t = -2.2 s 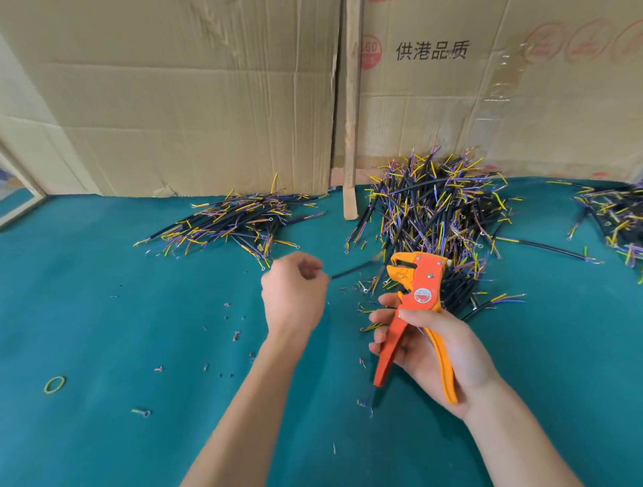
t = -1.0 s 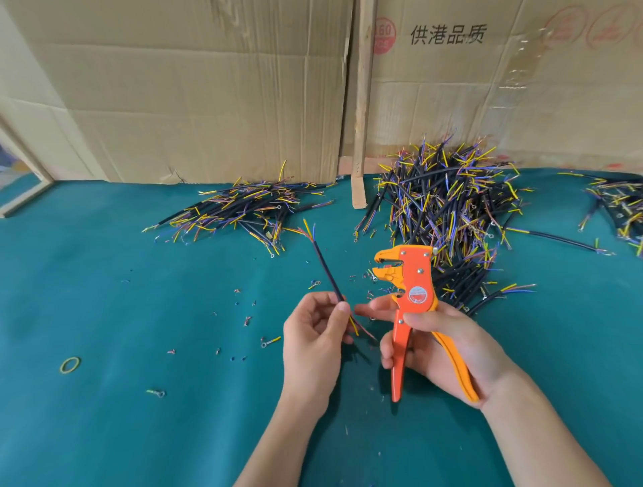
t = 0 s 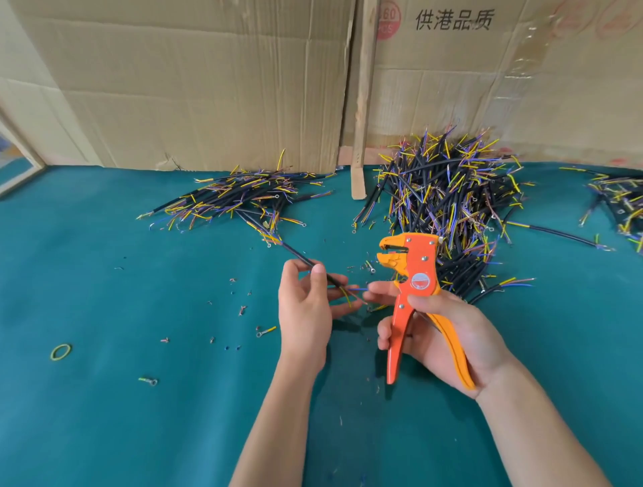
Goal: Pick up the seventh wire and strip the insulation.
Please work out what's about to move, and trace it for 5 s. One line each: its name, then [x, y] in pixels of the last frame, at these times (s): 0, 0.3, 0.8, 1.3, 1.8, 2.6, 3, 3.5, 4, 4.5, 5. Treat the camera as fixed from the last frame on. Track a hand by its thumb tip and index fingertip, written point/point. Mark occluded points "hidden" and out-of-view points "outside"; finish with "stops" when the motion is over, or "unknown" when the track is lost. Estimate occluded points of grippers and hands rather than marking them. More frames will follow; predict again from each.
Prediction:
orange wire stripper: [419, 286] [428, 282] [421, 290] [397, 303] [396, 304] [400, 303] [401, 303] [422, 287] [385, 307] [390, 304] [396, 296]
short black cable with colored leads: [313, 267] [320, 279] [299, 280] [301, 278] [299, 278] [309, 278] [303, 278] [296, 275] [283, 277] [287, 276] [296, 274]
left hand: [320, 265]/[320, 271] [359, 296]/[342, 289] [333, 281]/[340, 282] [332, 278]/[339, 281] [333, 277]/[340, 281] [337, 281]/[345, 284] [336, 280]/[343, 282] [333, 276]/[334, 277] [323, 272]/[324, 273] [327, 272]/[328, 273] [336, 275]/[339, 277]
right hand: [407, 303]/[370, 291] [413, 296]/[377, 285] [400, 310]/[374, 299] [373, 328]/[354, 321] [369, 330]/[353, 321] [370, 325]/[355, 320] [365, 320]/[355, 319] [390, 302]/[370, 297] [358, 345]/[351, 331] [357, 304]/[367, 326] [353, 305]/[391, 328]

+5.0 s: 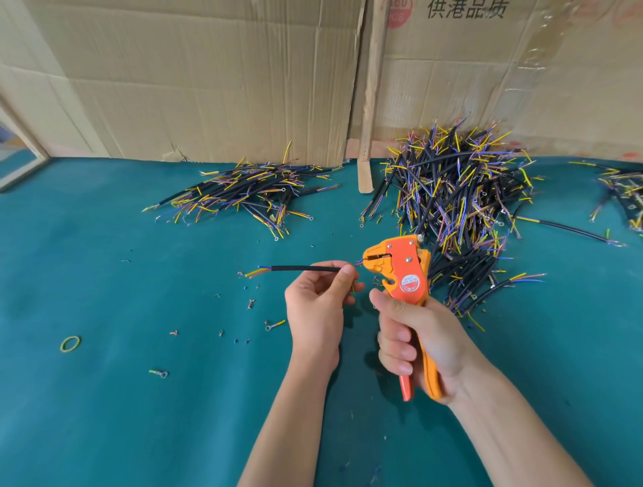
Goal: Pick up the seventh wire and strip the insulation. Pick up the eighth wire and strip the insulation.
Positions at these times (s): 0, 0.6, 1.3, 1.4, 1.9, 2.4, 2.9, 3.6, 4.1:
orange wire stripper: [409, 290] [476, 269] [411, 283] [411, 282] [406, 281] [404, 282] [405, 283] [405, 282] [414, 280]
short black cable with colored leads: [305, 268] [406, 248] hidden hidden hidden hidden hidden hidden hidden
short black cable with colored leads: hidden hidden [254, 216] [253, 221] [299, 256] [375, 313] [379, 300] [366, 293] [356, 288]
short black cable with colored leads: hidden hidden hidden hidden [316, 253] [316, 253] [316, 253] [286, 258] [299, 246]
left hand: [346, 269]/[348, 271] [415, 265]/[400, 285] [264, 243]/[258, 251] [261, 251]/[259, 266] [308, 287]/[305, 304] [395, 379]/[384, 392] [371, 275]/[359, 304] [292, 220]/[290, 232] [369, 260]/[364, 248]
right hand: [366, 299]/[403, 322] [460, 278]/[427, 269] [390, 297]/[373, 278] [388, 297]/[373, 278] [385, 300]/[369, 280] [384, 309]/[366, 285] [381, 319]/[364, 289] [383, 308]/[367, 283] [392, 297]/[373, 275]

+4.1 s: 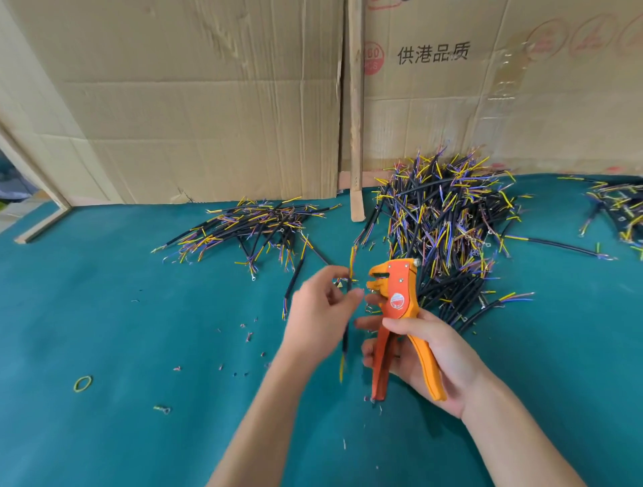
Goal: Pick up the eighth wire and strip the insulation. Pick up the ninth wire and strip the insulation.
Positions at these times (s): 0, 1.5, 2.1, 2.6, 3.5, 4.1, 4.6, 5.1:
orange wire stripper: [399, 306] [405, 319] [421, 305] [406, 321] [419, 306] [451, 291] [416, 304] [420, 308]
short black cable with colored leads: [348, 316] [335, 337] [335, 336] [337, 338] [347, 337] [387, 275] hidden hidden
short black cable with colored leads: hidden [293, 342] [293, 342] [293, 342] [293, 342] [317, 306] [335, 277] [336, 299]
left hand: [358, 288]/[353, 278] [339, 301]/[346, 300] [339, 298]/[341, 303] [346, 301]/[352, 309] [351, 303]/[356, 306] [357, 259]/[352, 254] [329, 291]/[323, 297] [343, 294]/[335, 299]
right hand: [377, 325]/[362, 303] [374, 353]/[365, 320] [395, 328]/[382, 313] [385, 354]/[371, 339] [387, 318]/[373, 308] [431, 294]/[404, 280] [393, 318]/[373, 303] [395, 323]/[380, 308]

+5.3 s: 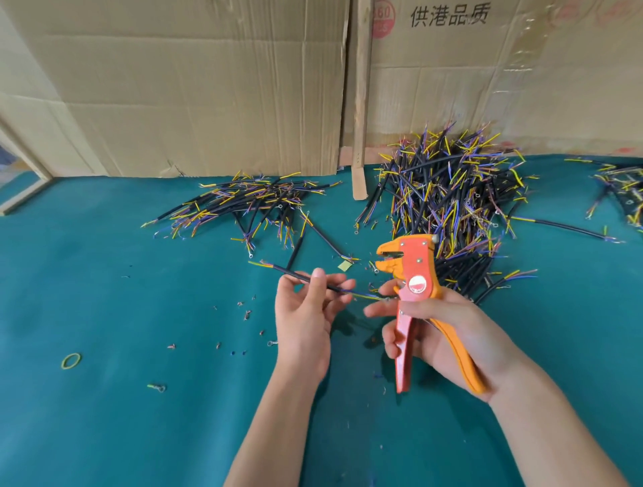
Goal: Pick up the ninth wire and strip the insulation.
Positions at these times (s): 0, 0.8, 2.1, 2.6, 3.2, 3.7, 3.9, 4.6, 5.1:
orange wire stripper: [418, 290] [425, 285] [399, 306] [406, 300] [431, 284] [412, 290] [416, 287] [420, 286] [422, 286]
short black cable with colored leads: [316, 282] [310, 300] [298, 281] [302, 275] [313, 258] [353, 248] [358, 246] [366, 252] [371, 255]
left hand: [319, 271]/[313, 278] [354, 290]/[361, 294] [337, 280]/[341, 289] [343, 279]/[345, 289] [343, 286]/[351, 282] [353, 288]/[354, 288] [355, 288]/[354, 287] [364, 285]/[354, 297] [370, 286]/[356, 302]
right hand: [393, 310]/[376, 294] [404, 301]/[379, 281] [371, 328]/[353, 310] [370, 312]/[355, 303] [400, 303]/[383, 289] [380, 315]/[368, 296] [385, 310]/[372, 291] [385, 308]/[379, 286] [394, 301]/[381, 285]

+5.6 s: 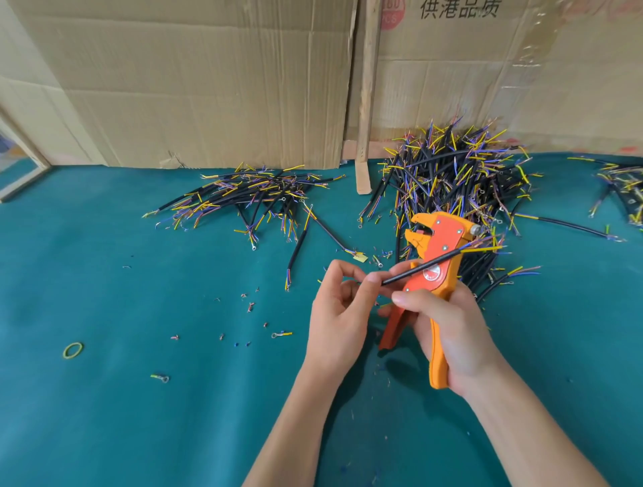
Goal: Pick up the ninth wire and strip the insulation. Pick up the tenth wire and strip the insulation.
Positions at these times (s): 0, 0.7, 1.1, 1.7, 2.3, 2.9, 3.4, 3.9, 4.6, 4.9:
orange wire stripper: [433, 276] [438, 274] [436, 281] [418, 285] [395, 295] [402, 295] [422, 277] [460, 265] [438, 272] [446, 268]
short black cable with colored leads: [422, 267] [420, 276] [381, 292] [365, 310] [339, 318] [341, 323] [353, 311] [394, 248] [396, 242] [396, 242]
short black cable with colored leads: [297, 248] [297, 248] [297, 248] [297, 248] [297, 248] [297, 248] [297, 248] [297, 248] [319, 247] [387, 287]
left hand: [374, 273]/[366, 289] [377, 279]/[375, 302] [338, 269]/[346, 284] [338, 274]/[334, 275] [327, 273]/[334, 270] [339, 276]/[345, 275] [352, 282]/[312, 248] [378, 247]/[393, 244] [283, 270]/[286, 271] [348, 304]/[354, 303]
right hand: [396, 296]/[391, 272] [399, 296]/[399, 269] [396, 317]/[395, 285] [391, 302]/[377, 287] [364, 324]/[354, 299] [368, 324]/[362, 318] [387, 302]/[371, 285] [441, 285]/[399, 260] [412, 292]/[385, 270] [416, 290]/[394, 265]

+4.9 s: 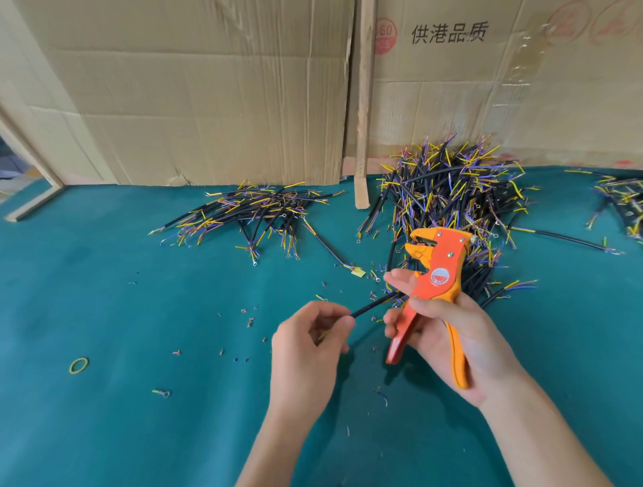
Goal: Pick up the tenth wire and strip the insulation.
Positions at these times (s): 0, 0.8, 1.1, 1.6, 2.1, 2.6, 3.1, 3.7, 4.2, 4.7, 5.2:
orange wire stripper: [438, 283] [423, 289] [419, 290] [412, 295] [410, 309] [405, 312] [407, 311] [419, 299] [395, 313] [403, 312] [427, 295]
short black cable with colored leads: [370, 306] [344, 314] [353, 333] [341, 343] [332, 346] [334, 347] [335, 351] [331, 344] [332, 348] [332, 352] [339, 344]
left hand: [345, 319]/[349, 318] [343, 275]/[344, 271] [368, 293]/[373, 290] [351, 290]/[357, 296] [336, 288]/[344, 294] [345, 290]/[353, 295] [347, 290]/[354, 296] [341, 289]/[346, 287] [346, 291]/[353, 291] [348, 292]/[353, 293] [352, 303]/[360, 293]
right hand: [409, 306]/[388, 280] [397, 309]/[375, 288] [390, 313]/[375, 283] [384, 320]/[369, 289] [388, 335]/[372, 323] [379, 345]/[365, 332] [379, 332]/[365, 329] [391, 325]/[367, 308] [372, 346]/[353, 329] [369, 340]/[357, 330] [394, 307]/[373, 300]

